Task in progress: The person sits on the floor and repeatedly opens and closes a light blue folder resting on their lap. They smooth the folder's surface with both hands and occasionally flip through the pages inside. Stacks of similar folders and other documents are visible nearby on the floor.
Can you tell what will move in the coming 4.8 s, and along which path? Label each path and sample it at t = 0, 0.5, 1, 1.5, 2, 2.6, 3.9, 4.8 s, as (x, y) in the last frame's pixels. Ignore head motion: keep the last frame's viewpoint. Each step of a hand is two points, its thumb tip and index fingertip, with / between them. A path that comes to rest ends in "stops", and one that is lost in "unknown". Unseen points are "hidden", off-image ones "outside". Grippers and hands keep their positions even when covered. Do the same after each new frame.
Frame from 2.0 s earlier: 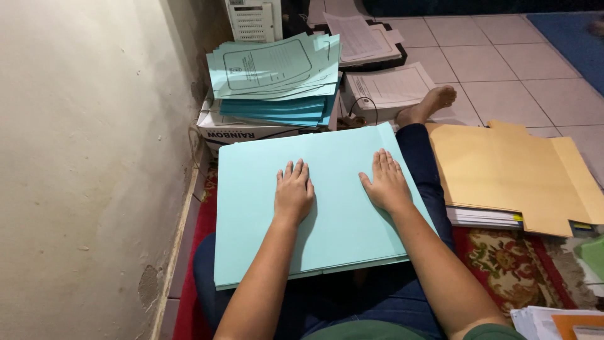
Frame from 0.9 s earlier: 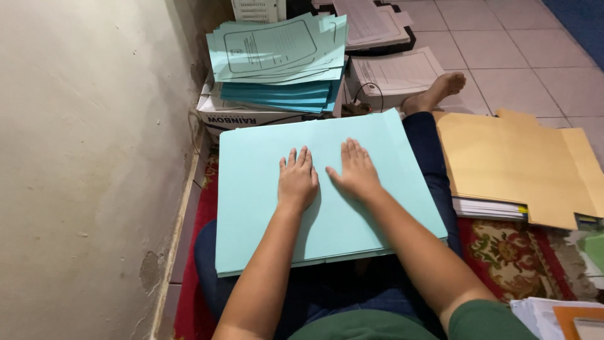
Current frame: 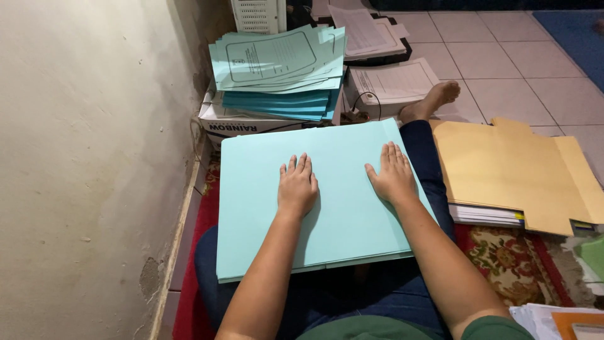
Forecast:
right hand: (366, 165)/(385, 149) (364, 152)/(384, 136) (366, 157)/(384, 142) (364, 156)/(381, 141) (363, 164)/(381, 149) (363, 165)/(381, 150) (368, 168)/(385, 152) (369, 176)/(384, 156)

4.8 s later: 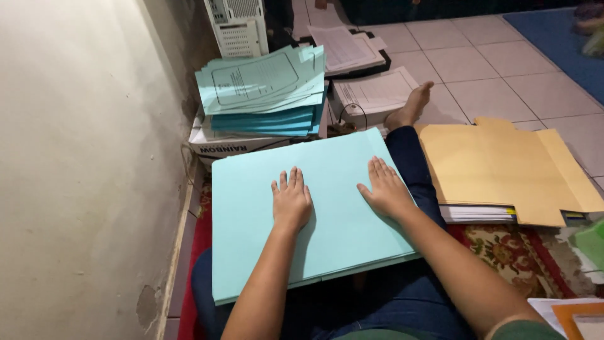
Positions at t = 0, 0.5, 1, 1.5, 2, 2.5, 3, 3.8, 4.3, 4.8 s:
left hand: (305, 188)/(300, 172) (302, 190)/(299, 174) (285, 190)/(280, 169) (282, 187)/(276, 168) (279, 187)/(272, 171) (279, 189)/(273, 172) (311, 202)/(302, 181) (312, 190)/(302, 174) (306, 176)/(297, 161) (325, 231)/(313, 209)
right hand: (358, 185)/(371, 165) (331, 146)/(346, 128) (298, 200)/(295, 175) (279, 174)/(284, 153) (289, 193)/(290, 170) (314, 168)/(324, 151) (357, 176)/(371, 158) stops

